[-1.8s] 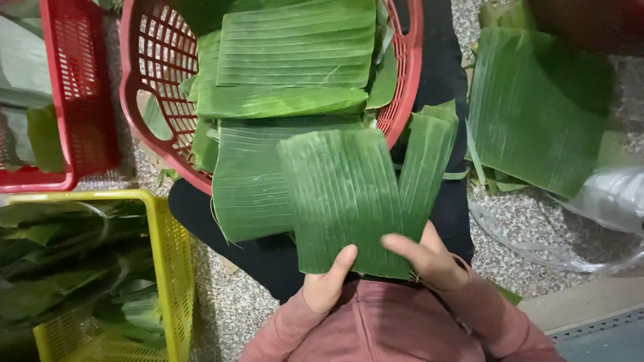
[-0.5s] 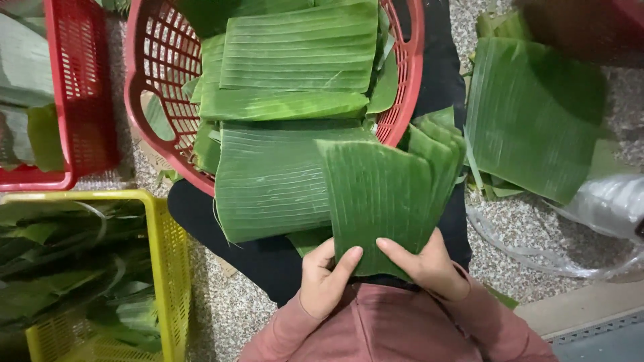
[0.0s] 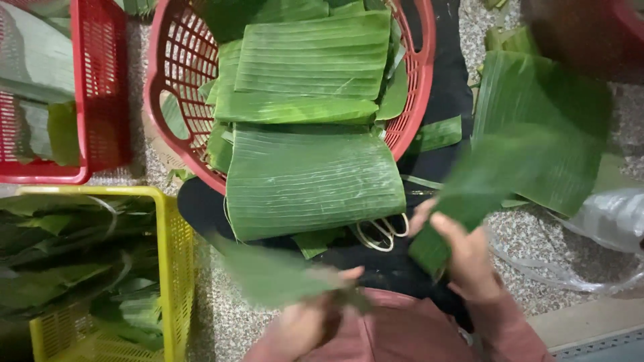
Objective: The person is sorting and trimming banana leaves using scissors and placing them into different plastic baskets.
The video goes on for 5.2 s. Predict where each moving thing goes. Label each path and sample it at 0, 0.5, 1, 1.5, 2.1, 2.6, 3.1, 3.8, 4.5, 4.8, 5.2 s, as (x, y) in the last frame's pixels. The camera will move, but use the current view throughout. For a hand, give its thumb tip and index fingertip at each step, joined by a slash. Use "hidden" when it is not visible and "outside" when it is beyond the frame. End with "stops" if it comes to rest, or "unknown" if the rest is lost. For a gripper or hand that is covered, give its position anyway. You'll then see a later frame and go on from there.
stack of banana leaf strips: (473, 191) (412, 210) (436, 193) (442, 217) (273, 273) (283, 284) (300, 285) (97, 359) (118, 328) stops
gold-handled scissors: (378, 227) (378, 227) (378, 227) (358, 237) (344, 244) (358, 257) (335, 272) (367, 241) (352, 247) stops
large banana leaf sheet: (312, 181) (312, 181) (312, 181) (312, 181) (312, 181) (312, 181) (312, 181) (312, 181) (313, 183) (350, 204) (302, 220)
left hand: (338, 301)/(350, 297) (376, 263)/(379, 263) (359, 276)/(355, 276) (299, 245)/(350, 232) (270, 255)/(290, 253) (280, 266)/(298, 263) (301, 275)/(320, 272) (61, 344)/(75, 328) (257, 246)/(232, 229) (299, 313)/(280, 285) (241, 279)/(204, 251)
right hand: (437, 223)/(426, 207) (391, 256)/(386, 239) (403, 237)/(405, 225) (359, 268)/(352, 259) (358, 239)/(360, 216) (395, 271)/(376, 246) (370, 294)/(353, 271) (383, 230)/(394, 211) (406, 207)/(398, 203) (468, 232)/(450, 195) (549, 254)/(468, 244)

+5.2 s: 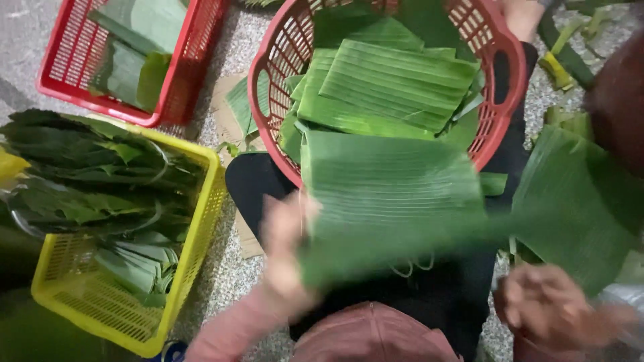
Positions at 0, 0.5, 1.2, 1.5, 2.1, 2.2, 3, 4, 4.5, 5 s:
large banana leaf sheet: (390, 206) (306, 122) (309, 126) (330, 139) (325, 158) (329, 161) (352, 168) (337, 178) (343, 182) (309, 173)
bunch of torn banana leaf strips: hidden hidden hidden hidden hidden hidden hidden (439, 223) (454, 220) (576, 257)
left hand: (314, 242)/(294, 205) (247, 224)/(283, 199) (213, 243)/(219, 218) (302, 228)/(319, 221) (355, 241)/(361, 244) (357, 242)/(365, 248) (337, 251)/(338, 231) (349, 257)/(347, 234) (350, 264)/(346, 243) (325, 254)/(328, 233)
right hand: (609, 310)/(523, 281) (391, 276)/(364, 264) (449, 207)/(441, 240) (381, 242)/(383, 260) (419, 292)/(413, 258) (435, 281)/(416, 244) (413, 245)/(416, 249) (415, 249)/(401, 230) (399, 252)/(403, 238) (543, 251)/(544, 231)

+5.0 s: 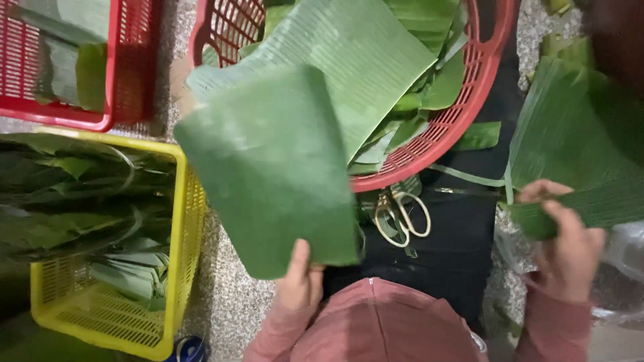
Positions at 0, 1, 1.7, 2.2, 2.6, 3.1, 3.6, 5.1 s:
large banana leaf sheet: (277, 166) (300, 178) (313, 175) (317, 178) (280, 165) (308, 180) (304, 173) (257, 163)
bunch of torn banana leaf strips: (574, 209) (522, 177) (401, 216) (412, 190) (555, 197) (394, 214) (436, 182) (534, 176)
left hand: (309, 248)/(309, 226) (305, 253)/(315, 244) (329, 254)/(327, 233) (324, 259)/(323, 238) (306, 265)/(296, 243) (334, 258)/(334, 235) (314, 256)/(308, 235) (283, 256)/(288, 237)
right hand: (538, 207)/(538, 185) (460, 206)/(475, 201) (389, 238)/(376, 210) (376, 227)/(378, 218) (524, 192)/(521, 179) (373, 238)/(365, 208) (392, 215)/(398, 206) (483, 188)/(483, 183)

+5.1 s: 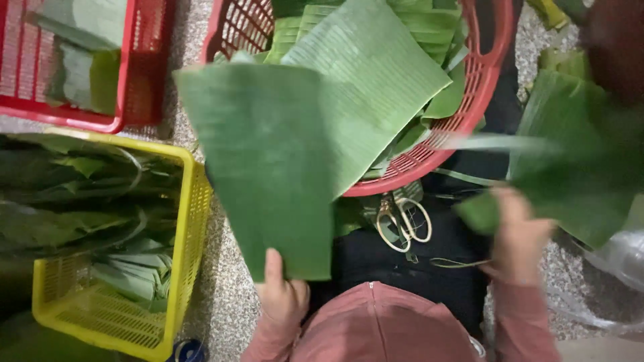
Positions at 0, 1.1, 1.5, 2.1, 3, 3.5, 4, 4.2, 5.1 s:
large banana leaf sheet: (267, 166) (341, 159) (216, 152) (288, 151) (339, 166) (319, 167) (337, 162) (339, 165) (292, 182)
bunch of torn banana leaf strips: (538, 186) (483, 171) (540, 183) (455, 193) (446, 194) (474, 168) (464, 175) (460, 177) (529, 187)
left hand: (290, 258)/(295, 240) (332, 258)/(328, 234) (225, 266)/(218, 239) (324, 232)/(337, 221) (361, 253)/(370, 259) (332, 256)/(330, 238) (352, 254)/(357, 233) (357, 254)/(359, 236) (276, 259)/(279, 236)
right hand: (488, 197)/(487, 191) (393, 223)/(400, 205) (477, 214)/(471, 194) (440, 213)/(410, 205) (395, 241)/(392, 222) (419, 221)/(424, 214) (430, 212)/(401, 210) (399, 236)/(391, 209) (480, 192)/(491, 177)

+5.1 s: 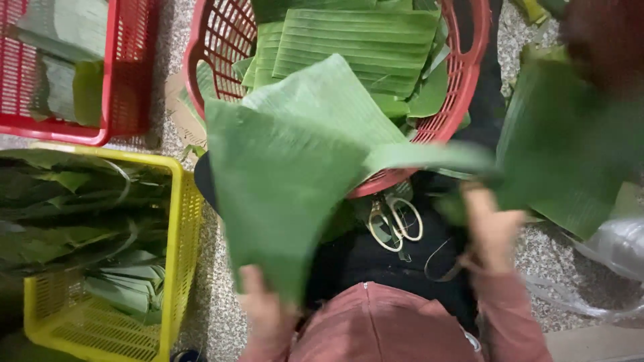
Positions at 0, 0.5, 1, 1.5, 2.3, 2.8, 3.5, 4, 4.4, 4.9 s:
large banana leaf sheet: (282, 186) (321, 163) (336, 163) (250, 163) (344, 170) (256, 196) (345, 174) (323, 181) (302, 162) (319, 174)
bunch of torn banana leaf strips: (513, 181) (453, 167) (462, 166) (540, 185) (469, 162) (542, 178) (445, 170) (476, 156) (485, 169) (442, 167)
left hand: (269, 264)/(271, 241) (351, 248)/(347, 226) (346, 250)/(338, 228) (264, 272)/(265, 256) (360, 250)/(357, 230) (228, 277)/(244, 265) (366, 251)/(362, 232) (316, 266)/(307, 248) (321, 260)/(323, 241) (341, 246)/(332, 225)
right hand: (467, 189)/(476, 173) (405, 228)/(386, 208) (383, 231)/(385, 209) (465, 210)/(471, 189) (389, 231)/(390, 209) (475, 196)/(478, 180) (386, 234)/(382, 210) (405, 209)/(414, 194) (443, 203)/(430, 200) (406, 229)/(391, 213)

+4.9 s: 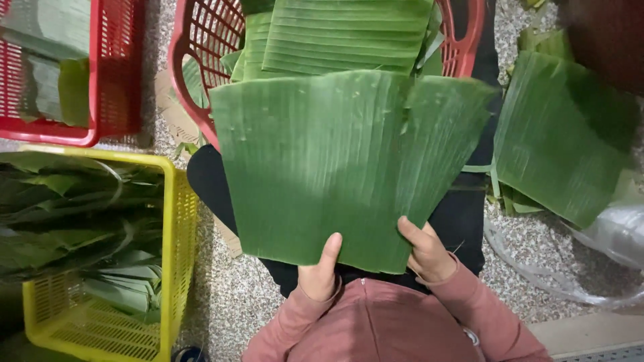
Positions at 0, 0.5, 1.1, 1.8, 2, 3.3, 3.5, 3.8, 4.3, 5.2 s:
large banana leaf sheet: (314, 171) (318, 171) (328, 173) (171, 173) (301, 168) (332, 171) (328, 172) (223, 175) (338, 169) (345, 175)
bunch of torn banana leaf strips: (438, 161) (443, 158) (453, 163) (536, 169) (429, 167) (435, 164) (451, 156) (542, 182) (442, 152) (442, 152)
left hand: (338, 243)/(328, 222) (340, 244)/(329, 224) (350, 247)/(345, 230) (199, 289)/(224, 259) (361, 246)/(355, 221) (350, 240)/(336, 218) (308, 275)/(298, 248) (255, 278)/(255, 248) (372, 245)/(358, 219) (340, 238)/(332, 217)
right hand: (403, 224)/(387, 209) (399, 242)/(385, 217) (378, 235)/(378, 214) (460, 192)/(468, 170) (395, 217)/(391, 203) (372, 225)/(384, 200) (384, 217)/(385, 202) (478, 188)/(482, 171) (384, 230)/(387, 199) (376, 223)/(384, 200)

